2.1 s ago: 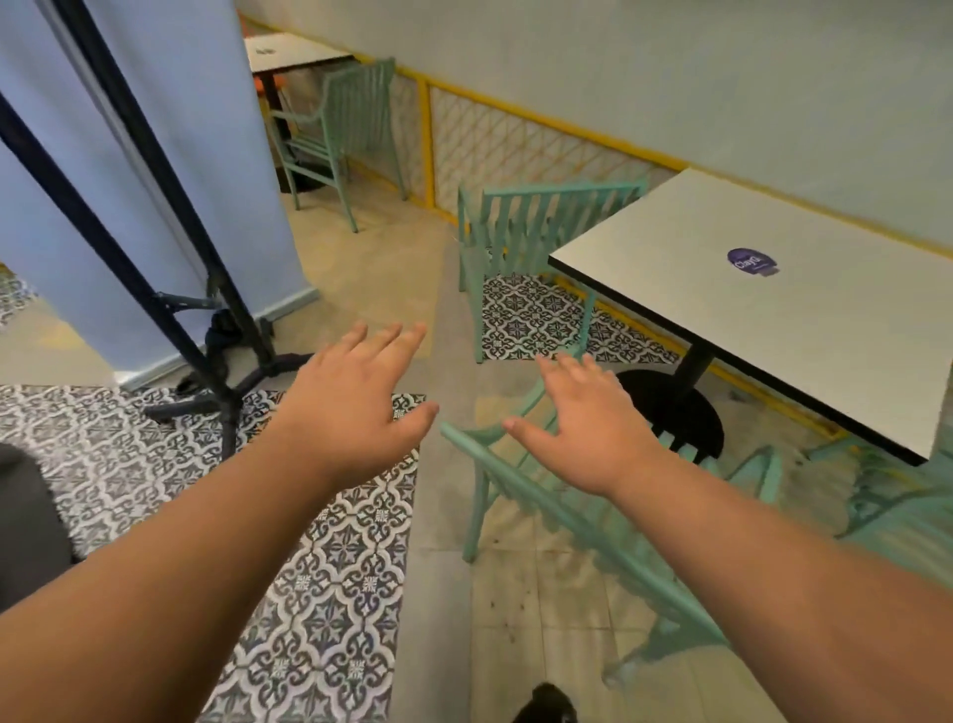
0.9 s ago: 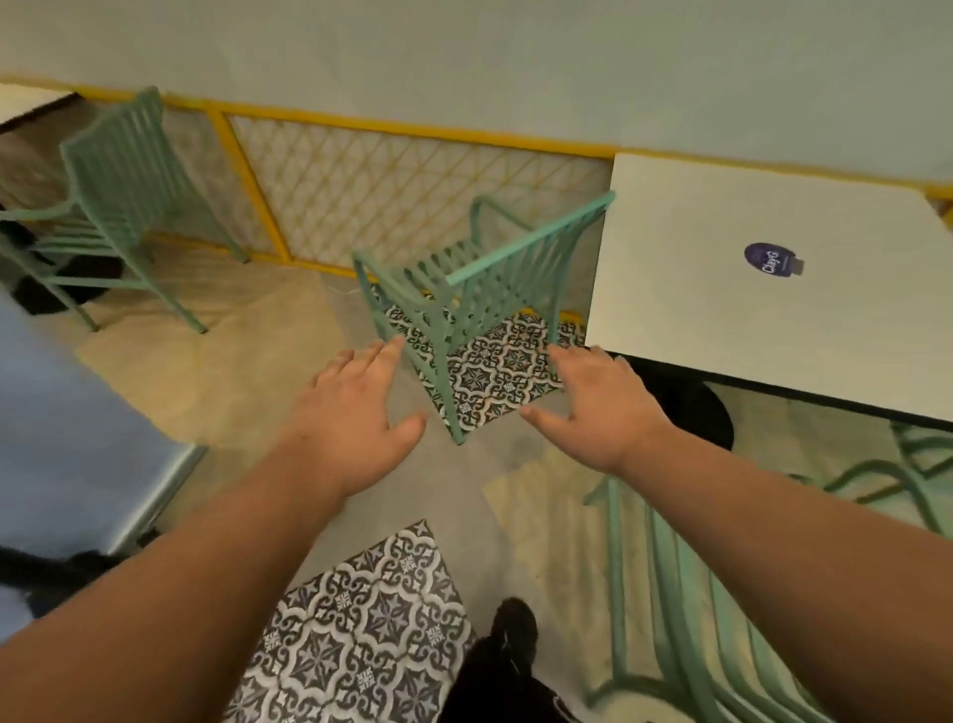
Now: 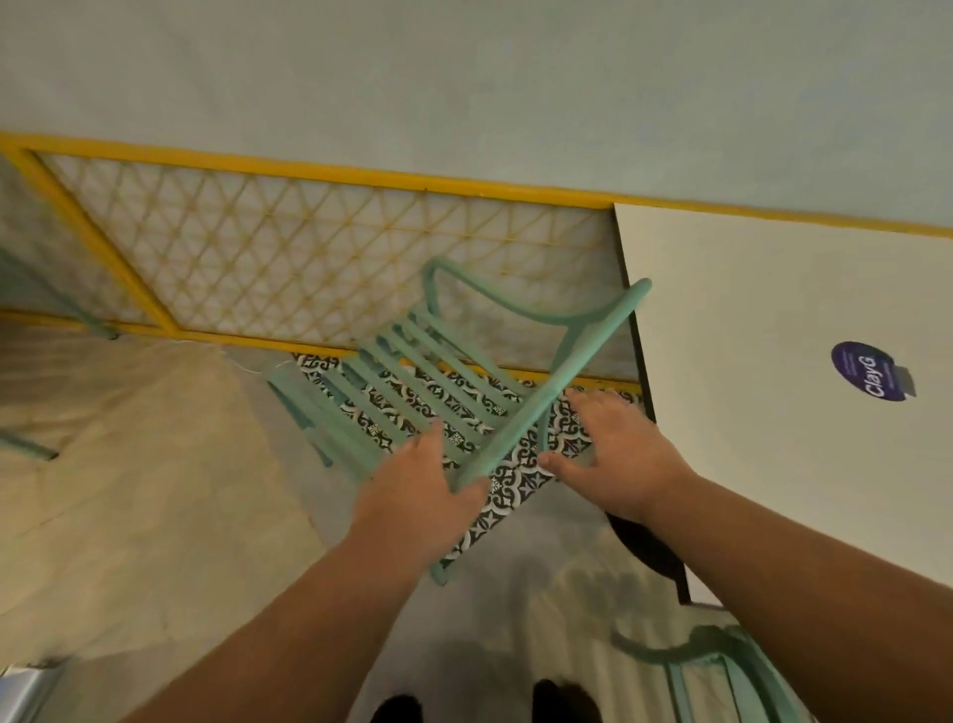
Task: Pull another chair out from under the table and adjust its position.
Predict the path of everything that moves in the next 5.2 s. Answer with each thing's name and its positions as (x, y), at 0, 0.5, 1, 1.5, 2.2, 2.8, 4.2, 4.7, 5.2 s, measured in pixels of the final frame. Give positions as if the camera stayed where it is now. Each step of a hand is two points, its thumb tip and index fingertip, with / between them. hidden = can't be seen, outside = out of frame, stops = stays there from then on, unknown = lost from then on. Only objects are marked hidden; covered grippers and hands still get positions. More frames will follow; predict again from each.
green slatted armchair: (469, 402) (468, 422) (476, 425) (474, 432) (450, 443) (453, 437) (429, 432) (418, 423) (418, 422)
left hand: (489, 473)/(437, 411) (390, 468)/(368, 471) (379, 460)/(355, 445) (355, 458)/(338, 438) (330, 451)/(320, 429) (444, 458)/(415, 417) (401, 480)/(359, 488) (366, 470)/(324, 478) (364, 468)/(332, 469)
right hand: (537, 457)/(567, 387) (485, 474)/(508, 428) (472, 474)/(512, 438) (428, 488)/(481, 460) (365, 500)/(433, 484) (470, 469)/(494, 409) (431, 476)/(502, 465) (397, 468)/(469, 463) (400, 460)/(464, 457)

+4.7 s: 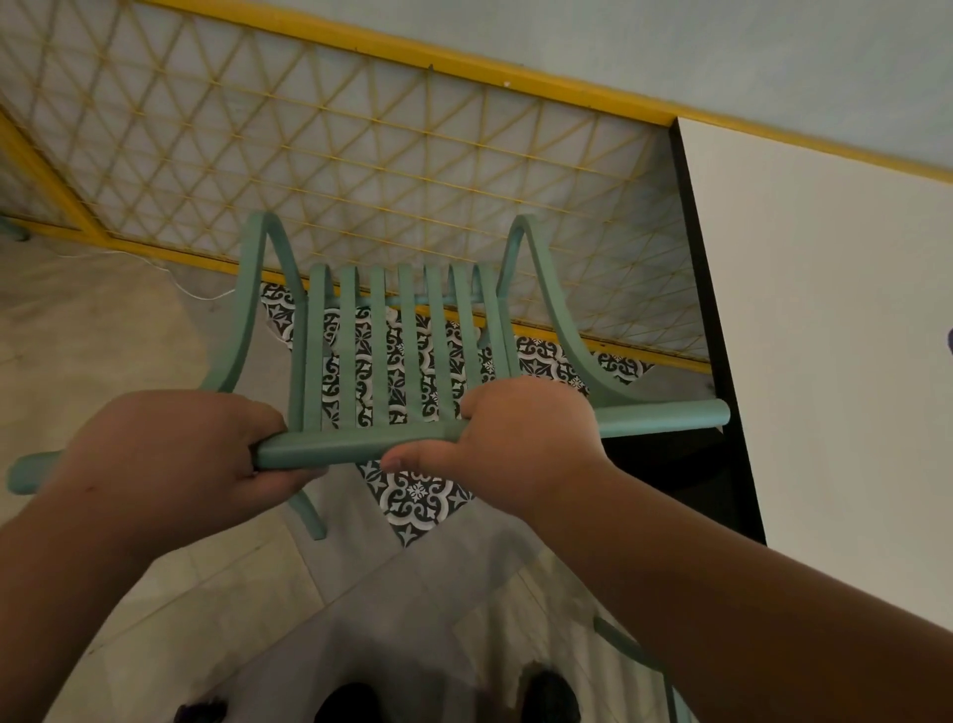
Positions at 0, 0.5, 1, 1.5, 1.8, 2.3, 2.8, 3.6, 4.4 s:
green slatted armchair: (399, 380) (401, 379) (410, 353) (427, 363) (430, 370) (427, 381) (420, 398) (411, 380) (400, 380)
left hand: (318, 464)/(250, 468) (314, 463)/(265, 453) (539, 429)/(492, 378) (550, 418)/(464, 450) (532, 435)/(443, 456) (480, 456)/(391, 467) (406, 470)/(337, 481) (308, 425)/(266, 443) (265, 370)/(192, 343)
right hand: (370, 470)/(481, 458) (375, 456)/(474, 448) (554, 434)/(576, 368) (551, 446)/(616, 442) (538, 465)/(600, 458) (493, 496)/(579, 497) (436, 534)/(528, 540) (369, 506)/(429, 527) (400, 504)/(410, 466)

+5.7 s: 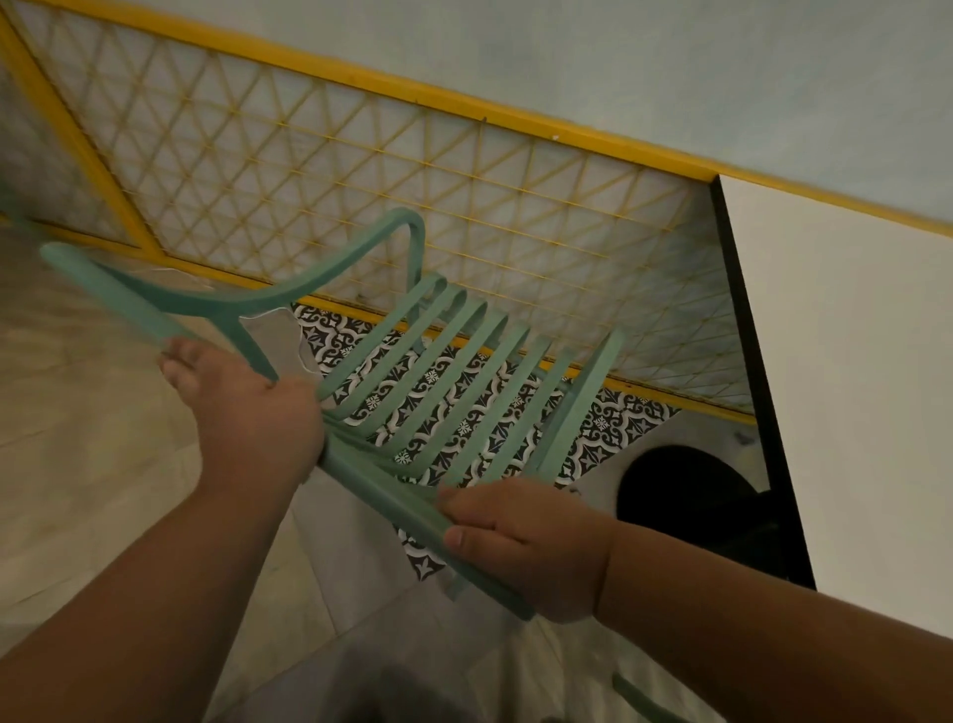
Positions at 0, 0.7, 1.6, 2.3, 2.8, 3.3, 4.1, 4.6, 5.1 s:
green slatted armchair: (410, 410) (368, 418) (366, 395) (374, 395) (392, 398) (415, 392) (419, 395) (434, 398) (431, 388)
left hand: (272, 383)/(163, 344) (198, 360)/(117, 314) (174, 289)/(118, 247) (241, 427)/(139, 350) (239, 415)/(165, 329) (244, 390)/(219, 305) (245, 341)/(227, 244) (311, 366)/(314, 324) (340, 508)/(336, 491)
right hand: (440, 528)/(452, 549) (298, 546)/(319, 566) (208, 459)/(231, 500) (417, 508)/(431, 482) (420, 516)/(442, 498) (406, 514)/(443, 507) (378, 499)/(415, 502) (442, 487)/(448, 476) (522, 500)/(520, 503)

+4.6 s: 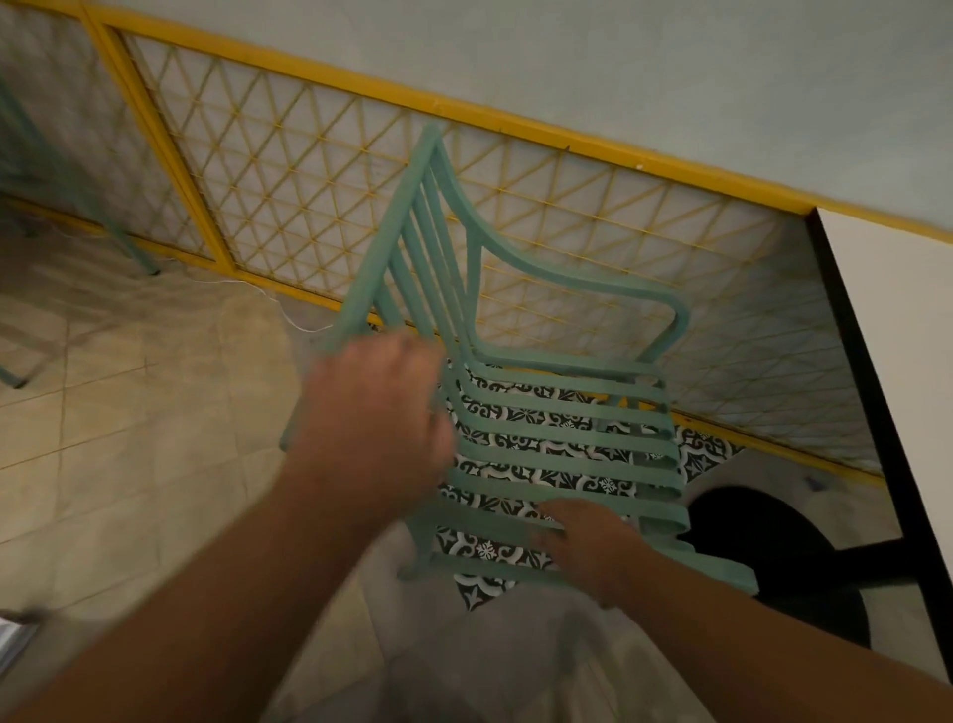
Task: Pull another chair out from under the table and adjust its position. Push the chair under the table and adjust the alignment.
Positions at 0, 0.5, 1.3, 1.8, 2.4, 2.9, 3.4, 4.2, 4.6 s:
green slatted armchair: (499, 425) (497, 414) (502, 418) (502, 418) (502, 418) (502, 418) (502, 418) (518, 402) (542, 397)
left hand: (436, 402)/(435, 358) (428, 542)/(426, 524) (434, 399)/(418, 306) outside (357, 34)/outside (391, 51)/(447, 21) (470, 95)/(527, 82) (434, 185)/(429, 189) (490, 177)/(468, 191)
right hand: (531, 527)/(533, 514) (611, 546)/(606, 548) (571, 454)/(588, 405) (718, 123)/(743, 88) (514, 164)/(570, 144) (419, 140)/(501, 156) (476, 166)/(560, 202) (395, 221)/(371, 295) (450, 242)/(413, 295)

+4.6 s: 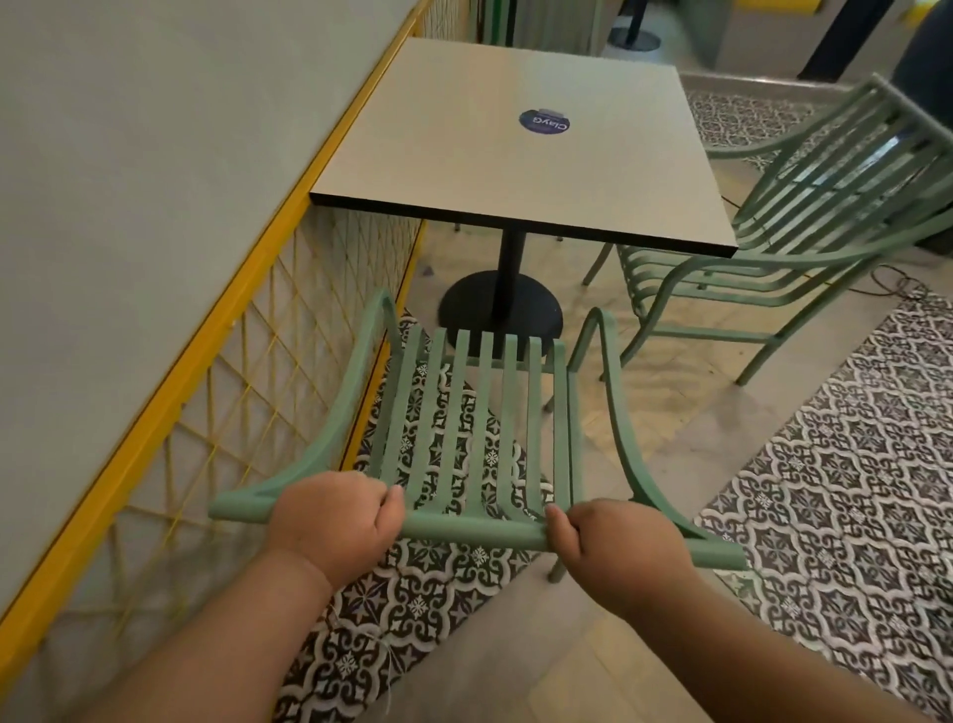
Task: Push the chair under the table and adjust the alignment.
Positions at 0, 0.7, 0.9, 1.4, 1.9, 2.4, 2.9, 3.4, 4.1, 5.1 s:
green slatted armchair: (474, 450) (460, 374) (458, 360) (455, 358) (455, 360) (714, 272) stops
left hand: (397, 480)/(372, 521) (380, 359)/(359, 396) (380, 339)/(358, 375) (372, 334)/(350, 369) (380, 327)/(378, 347) (525, 212)/(518, 160) (723, 303)/(709, 250) (868, 278)/(840, 246) outside outside
right hand: (543, 504)/(574, 549) (507, 375)/(535, 420) (504, 355)/(529, 399) (497, 352)/(522, 396) (494, 354)/(518, 394) (691, 251)/(690, 241) (870, 354)/(852, 343) outside outside outside

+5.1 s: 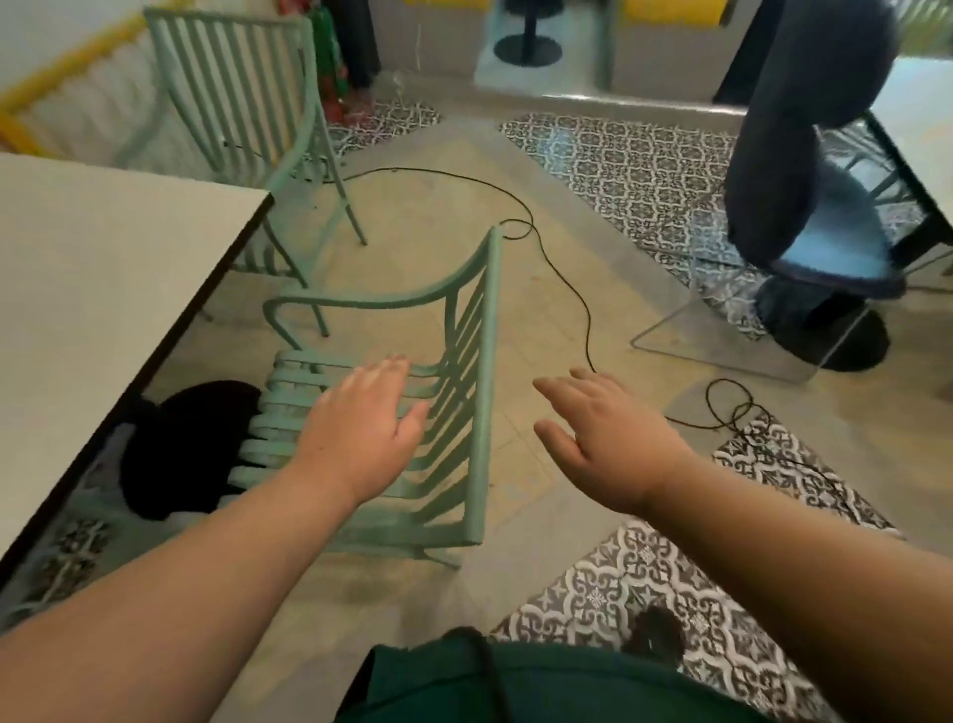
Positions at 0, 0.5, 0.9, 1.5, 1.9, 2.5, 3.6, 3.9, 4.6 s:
green slatted armchair: (410, 410) (410, 410) (410, 410) (395, 419) (383, 419) (312, 419) (268, 428) (273, 411) (261, 368)
left hand: (420, 401)/(403, 362) (479, 411)/(427, 389) (456, 400)/(409, 397) (456, 418)/(472, 453) (442, 425)/(455, 455) (339, 432)/(352, 456) (270, 434)/(290, 464) (274, 371)/(272, 394) (346, 207)/(307, 216)
right hand: (541, 417)/(539, 377) (575, 328)/(543, 307) (510, 285)/(485, 275) (469, 303)/(492, 301) (461, 303)/(482, 300) (377, 298)/(401, 299) (325, 307)/(355, 309) (346, 254)/(354, 261) (442, 106)/(446, 133)

